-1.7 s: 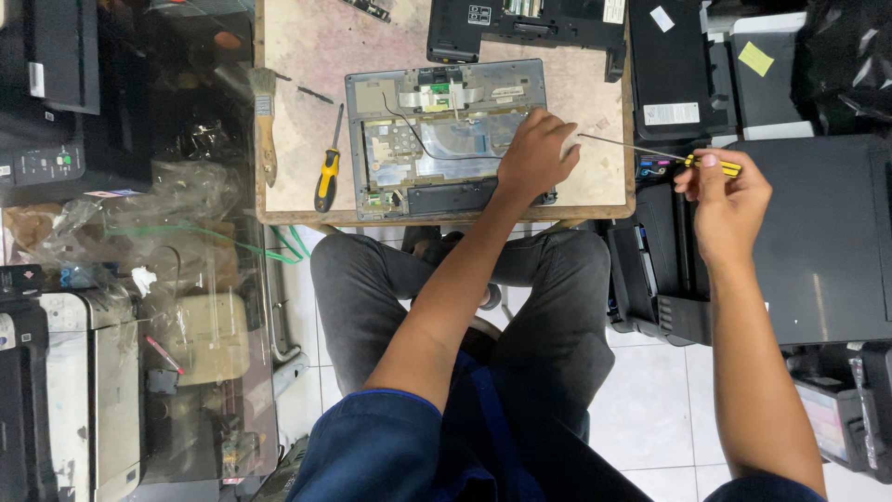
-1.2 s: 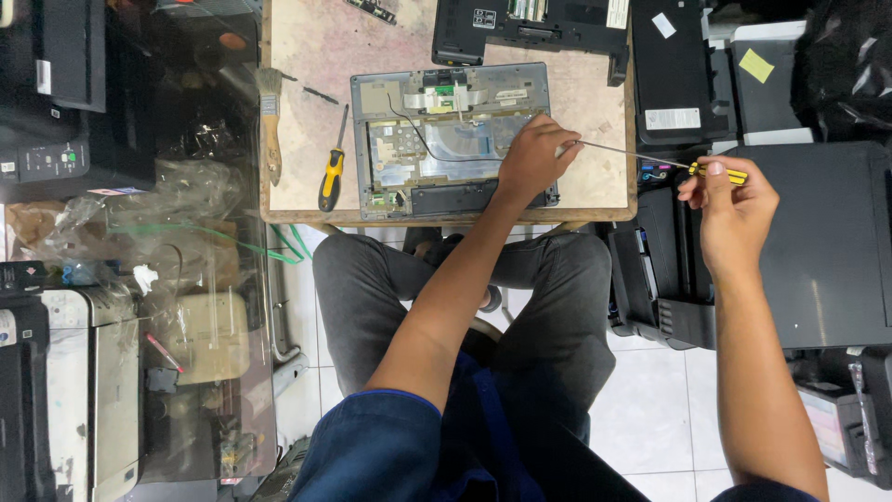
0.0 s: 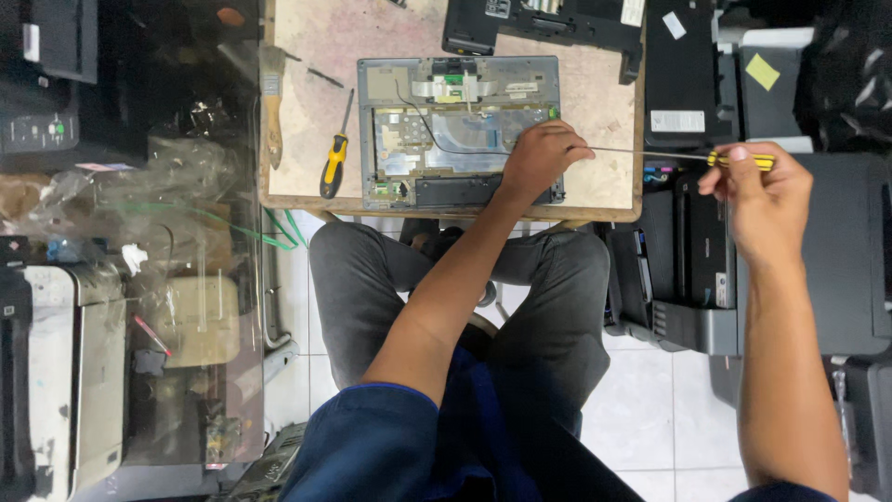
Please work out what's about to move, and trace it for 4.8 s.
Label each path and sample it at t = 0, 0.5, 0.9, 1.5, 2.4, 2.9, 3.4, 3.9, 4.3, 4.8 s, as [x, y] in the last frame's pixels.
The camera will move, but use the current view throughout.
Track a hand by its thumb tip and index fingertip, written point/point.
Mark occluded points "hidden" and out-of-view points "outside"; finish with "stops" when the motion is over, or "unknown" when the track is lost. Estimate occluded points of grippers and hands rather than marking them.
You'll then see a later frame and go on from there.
long thin screwdriver with yellow and black striped handle: [683, 156] [684, 173] [691, 168] [619, 98] [593, 125] [601, 137] [577, 120] [565, 117] [557, 120] [564, 117]
left hand: [591, 153]/[588, 153] [599, 154]/[593, 153] [588, 155]/[581, 147] [477, 123]/[458, 66] [493, 117]/[500, 119] [502, 131]/[503, 114] [470, 108]/[467, 95] [448, 104]/[444, 63] [449, 106]/[447, 65] [452, 111]/[450, 77]
right hand: [734, 145]/[718, 154] [742, 169]/[727, 181] [764, 166]/[744, 171] [669, 85]/[656, 93] [640, 114]/[634, 125] [646, 129]/[638, 137] [636, 115]/[625, 122] [634, 117]/[623, 121] [623, 120]/[614, 124] [633, 111]/[622, 120]

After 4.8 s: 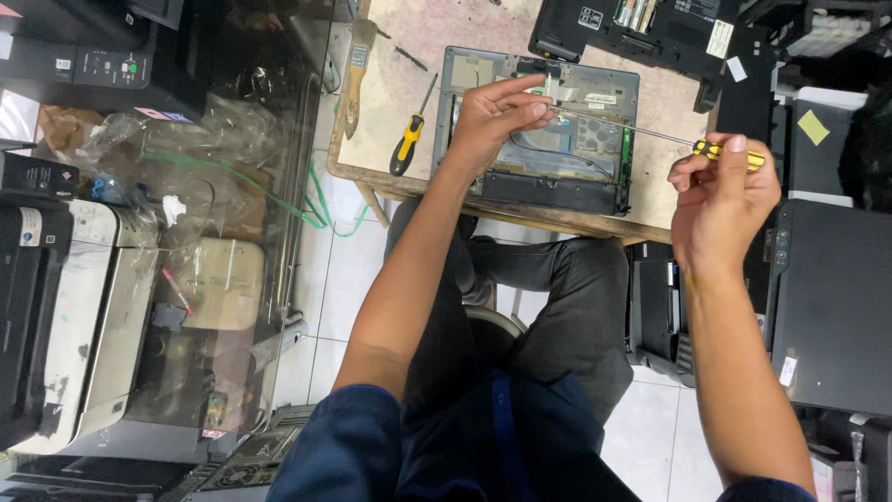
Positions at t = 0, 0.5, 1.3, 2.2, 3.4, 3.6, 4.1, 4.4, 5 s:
long thin screwdriver with yellow and black striped handle: [659, 134] [638, 151] [676, 107] [629, 26] [620, 22] [619, 22] [615, 22] [619, 24] [606, 74]
left hand: [542, 112]/[544, 79] [545, 119]/[545, 81] [541, 130]/[539, 98] [545, 133]/[543, 95] [545, 133]/[543, 94] [545, 133]/[543, 95] [545, 133]/[542, 95] [540, 123]/[534, 84] [534, 116]/[533, 106]
right hand: [736, 137]/[719, 145] [700, 163]/[684, 162] [714, 90]/[701, 104] outside/[665, 5] outside/[645, 5] outside/[646, 9] outside/[643, 7] outside/[645, 10] [636, 46]/[634, 62]

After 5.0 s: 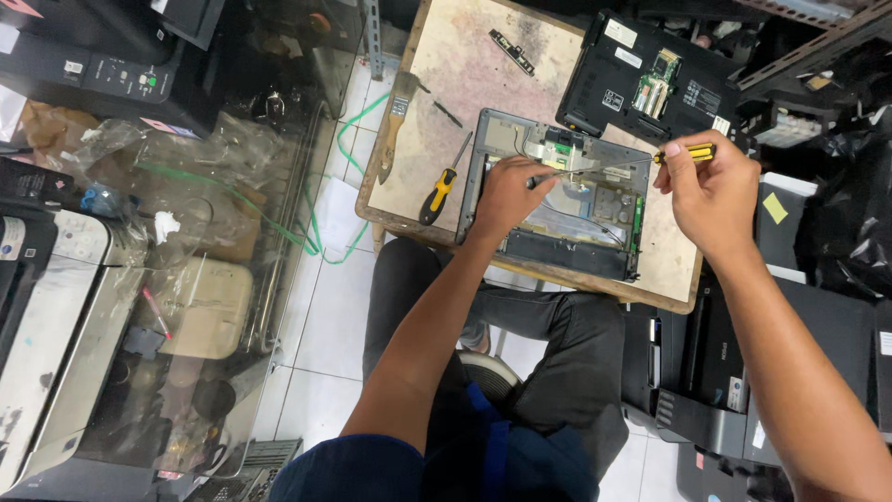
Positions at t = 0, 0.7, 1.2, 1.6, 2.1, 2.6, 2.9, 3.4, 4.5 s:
long thin screwdriver with yellow and black striped handle: [641, 162] [645, 168] [647, 188] [639, 193] [641, 187] [649, 183] [668, 133] [657, 122] [649, 118]
left hand: [556, 180]/[555, 170] [558, 183]/[558, 176] [560, 191]/[557, 186] [555, 186]/[560, 184] [555, 190]/[554, 181] [553, 187]/[556, 170] [559, 206]/[562, 176] stops
right hand: [672, 143]/[667, 155] [690, 145]/[679, 161] [697, 176]/[681, 184] [665, 183]/[647, 192] [663, 176]/[647, 187] [679, 170]/[660, 183] [694, 113]/[673, 131] [677, 97]/[658, 119] [669, 94]/[653, 120]

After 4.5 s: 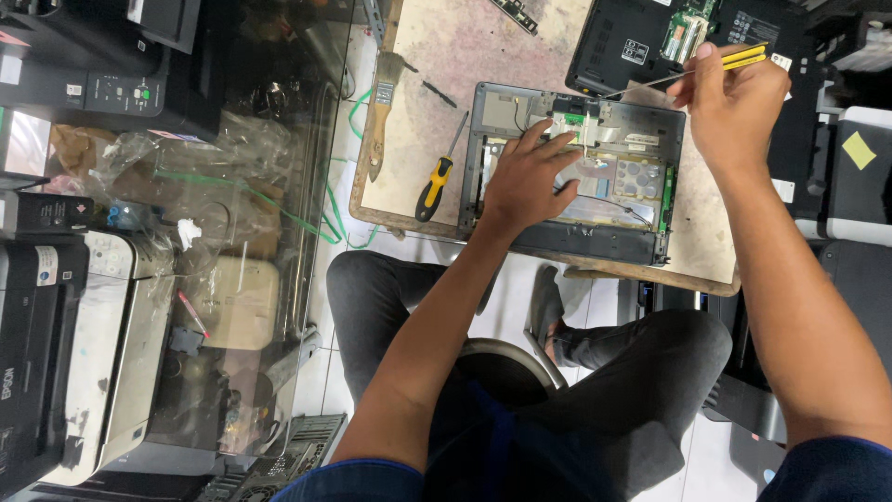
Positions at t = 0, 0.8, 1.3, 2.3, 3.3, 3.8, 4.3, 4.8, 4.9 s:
long thin screwdriver with yellow and black striped handle: [680, 75] [645, 169] [645, 171] [636, 169] [641, 181] stops
left hand: [575, 184]/[579, 153] [560, 167]/[562, 162] [553, 149]/[554, 127] [554, 151]/[558, 140] [567, 161]/[561, 151] [564, 164]/[565, 148] [565, 170]/[569, 154] [560, 171]/[563, 159] [559, 177]/[561, 162]
right hand: [704, 42]/[685, 77] [691, 168]/[670, 170] [681, 169]/[659, 169] [676, 168]/[655, 169] [688, 178]/[660, 182] [690, 181]/[663, 185] [687, 182]/[662, 186] [678, 181]/[658, 185] [674, 179]/[659, 181]

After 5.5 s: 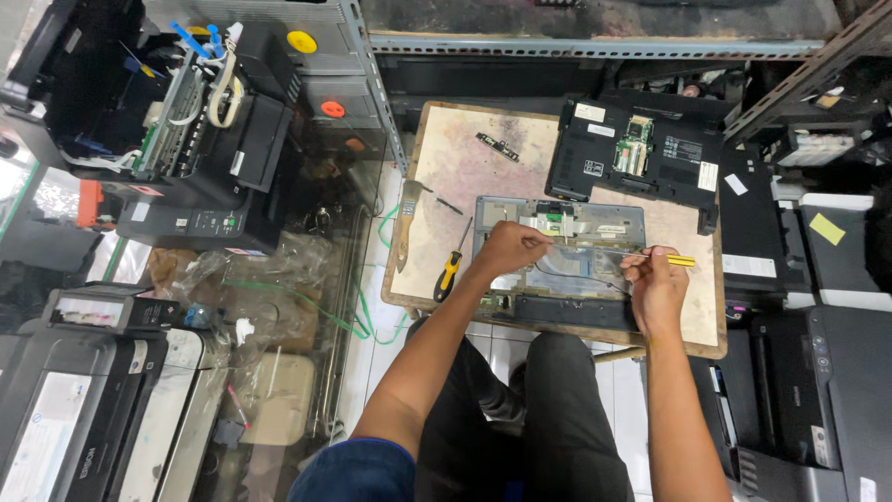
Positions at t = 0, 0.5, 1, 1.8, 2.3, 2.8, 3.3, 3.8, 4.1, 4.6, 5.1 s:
long thin screwdriver with yellow and black striped handle: [623, 252] [624, 255] [626, 251] [619, 197] [615, 195] [610, 195] [594, 185] [611, 159] [603, 158] [606, 157] [611, 158]
left hand: [548, 248]/[552, 239] [545, 244]/[552, 236] [545, 242]/[555, 231] [551, 238]/[555, 235] [551, 240]/[556, 241] [552, 240]/[556, 239] [552, 237]/[555, 239] [593, 182]/[602, 174] [592, 175]/[593, 181] [606, 173]/[589, 187] [608, 176]/[589, 189]
right hand: [660, 247]/[647, 250] [651, 248]/[639, 254] [656, 245]/[643, 250] [629, 186]/[627, 194] [621, 185]/[622, 194] [616, 185]/[617, 193] [589, 168]/[596, 195] [607, 141]/[620, 166] [591, 151]/[613, 133] [602, 142]/[613, 142] [614, 148]/[613, 150]

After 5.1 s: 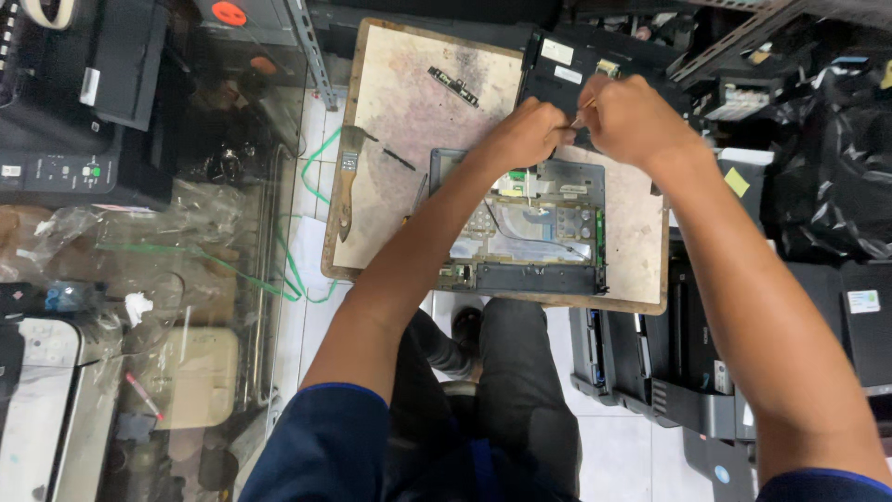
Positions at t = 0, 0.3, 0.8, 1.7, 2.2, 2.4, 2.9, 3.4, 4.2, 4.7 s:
long thin screwdriver with yellow and black striped handle: [581, 117] [589, 121] [581, 126] [568, 129] [564, 119] [568, 125] [603, 153] [774, 235] [722, 300] [720, 304]
left hand: [574, 137]/[552, 149] [574, 138]/[569, 149] [580, 133]/[564, 154] [559, 138]/[561, 154] [555, 132]/[553, 157] [557, 135]/[556, 158] [519, 198]/[531, 183] [540, 196]/[541, 163] [590, 232]/[597, 244] [594, 235]/[603, 243]
right hand: [590, 108]/[587, 109] [582, 127]/[593, 104] [590, 109]/[599, 109] [569, 123]/[585, 122] [571, 125]/[572, 111] [569, 112]/[595, 113] [612, 139]/[611, 147] [773, 215]/[772, 228] [736, 292]/[737, 297] [734, 298]/[734, 301]

